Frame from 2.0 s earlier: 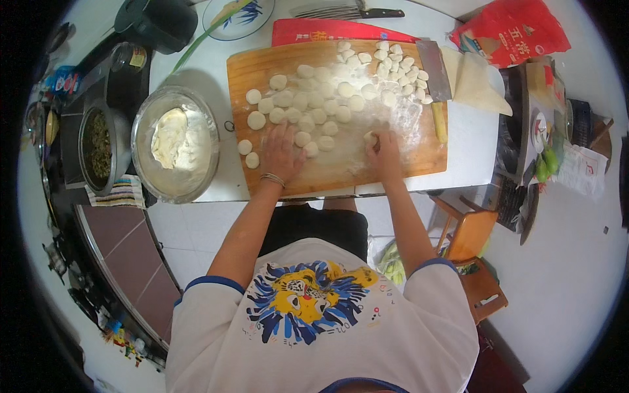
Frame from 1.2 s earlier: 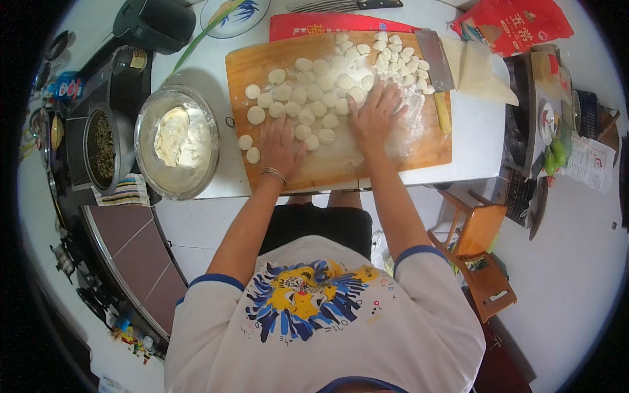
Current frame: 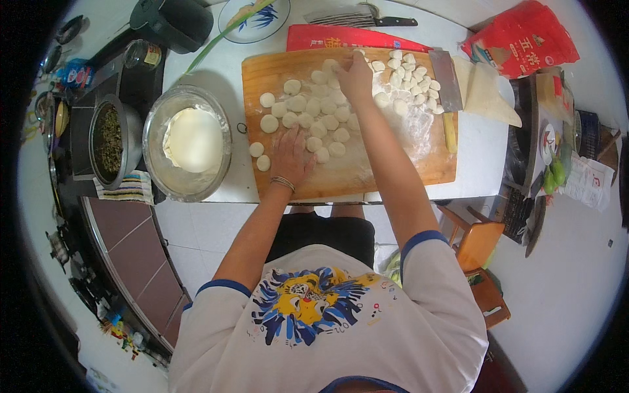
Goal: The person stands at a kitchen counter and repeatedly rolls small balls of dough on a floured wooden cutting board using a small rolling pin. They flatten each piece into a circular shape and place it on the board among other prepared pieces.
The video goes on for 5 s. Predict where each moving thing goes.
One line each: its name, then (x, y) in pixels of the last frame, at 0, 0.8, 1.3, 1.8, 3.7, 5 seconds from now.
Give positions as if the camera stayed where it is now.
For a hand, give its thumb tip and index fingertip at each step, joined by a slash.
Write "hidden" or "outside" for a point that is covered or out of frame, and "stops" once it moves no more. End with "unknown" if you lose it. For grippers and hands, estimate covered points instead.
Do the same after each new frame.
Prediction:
small white dough piece: (359, 52) (387, 142) (386, 142) (386, 140) hidden (290, 71)
right hand: (337, 67)/(346, 58) (385, 149)/(392, 136) (383, 146)/(390, 137) (380, 141)/(393, 130) (311, 80)/(318, 71) (381, 130)/(406, 118)

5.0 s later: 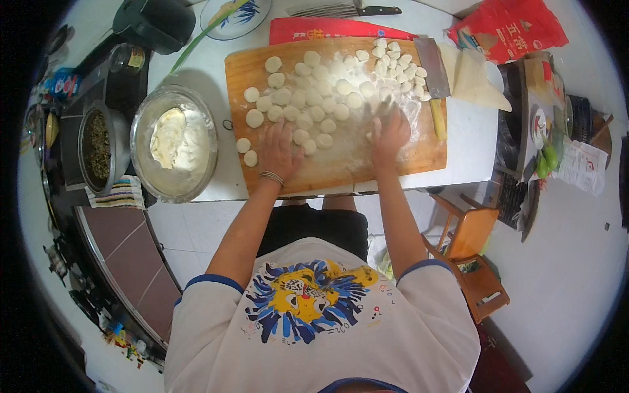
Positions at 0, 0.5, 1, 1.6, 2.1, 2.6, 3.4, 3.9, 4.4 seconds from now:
small white dough piece: (343, 53) (343, 53) (367, 135) (337, 56) stops
small white dough piece: (351, 61) (351, 61) (351, 61) (365, 107) (374, 143) (372, 144) (368, 145) (367, 111) (364, 75)
small white dough piece: (363, 56) (363, 56) (363, 56) (363, 56) (363, 56) (363, 56) (363, 56) (362, 55) (373, 134)
right hand: (369, 119)/(393, 106) (379, 131)/(386, 115) (363, 133)/(370, 125) (351, 68)/(351, 58) (373, 148)/(377, 137) (369, 117)/(397, 106) (366, 143)/(374, 139) (363, 59)/(364, 51) (370, 137)/(373, 130)

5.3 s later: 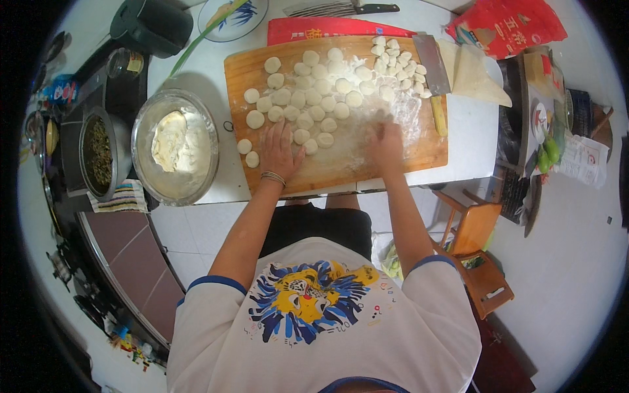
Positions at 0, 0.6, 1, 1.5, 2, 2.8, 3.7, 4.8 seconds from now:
small white dough piece: (372, 136) (371, 139) (367, 146) (356, 61) stops
small white dough piece: hidden hidden hidden hidden hidden (364, 136) hidden (356, 46)
right hand: (372, 130)/(383, 122) (381, 130)/(390, 116) (367, 146)/(372, 137) (365, 56)/(373, 49) (378, 80)/(380, 74) (359, 145)/(369, 132) (353, 116)/(381, 98) (367, 46)/(373, 43)

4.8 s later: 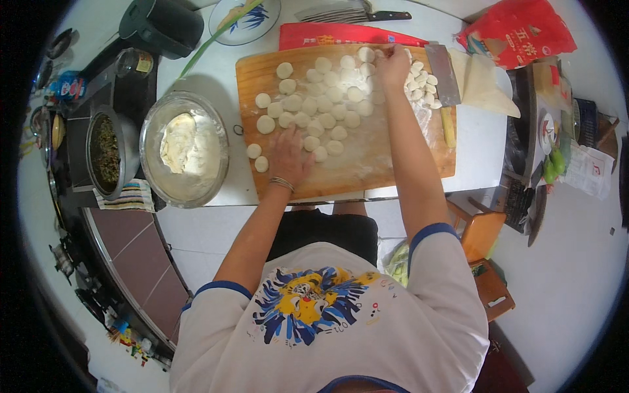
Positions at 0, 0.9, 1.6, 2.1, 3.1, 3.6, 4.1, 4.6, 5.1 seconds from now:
small white dough piece: hidden (379, 150) (379, 151) (379, 151) (384, 68) stops
small white dough piece: (391, 50) (391, 50) (391, 50) (391, 50) (390, 49) (387, 93) (382, 139) stops
right hand: (379, 54)/(385, 51) (378, 157)/(381, 143) (367, 122)/(400, 112) (377, 155)/(385, 141) (393, 51)/(392, 40) (392, 123)/(392, 117) (378, 143)/(387, 133) (373, 139)/(388, 132) (370, 112)/(403, 102)

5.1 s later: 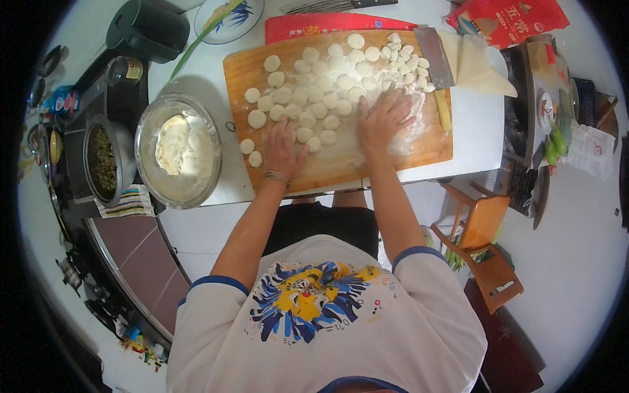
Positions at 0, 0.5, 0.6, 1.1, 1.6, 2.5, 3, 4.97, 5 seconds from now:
small white dough piece: (373, 126) (371, 128) (371, 130) (377, 69) stops
small white dough piece: hidden hidden hidden hidden (404, 69) (372, 128) hidden (260, 76) (260, 76)
right hand: (362, 98)/(395, 86) (376, 131)/(380, 121) (375, 132)/(379, 124) (395, 70)/(401, 64) (396, 69)/(402, 70) (369, 130)/(376, 122) (359, 101)/(393, 86) (269, 72)/(272, 58) (278, 70)/(282, 56)

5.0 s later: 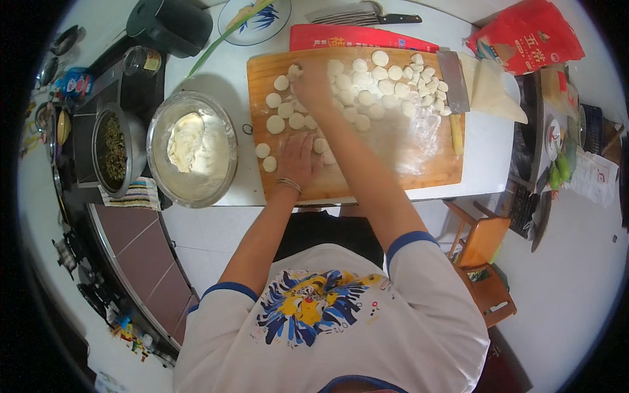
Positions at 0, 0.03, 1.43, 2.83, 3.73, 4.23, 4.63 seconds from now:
small white dough piece: hidden hidden (392, 144) hidden (432, 139) stops
right hand: (289, 80)/(293, 66) (298, 79)/(303, 65) (393, 149)/(394, 138) (412, 142)/(416, 132) (386, 159)/(390, 151) (372, 131)/(401, 113) (385, 157)/(389, 142)

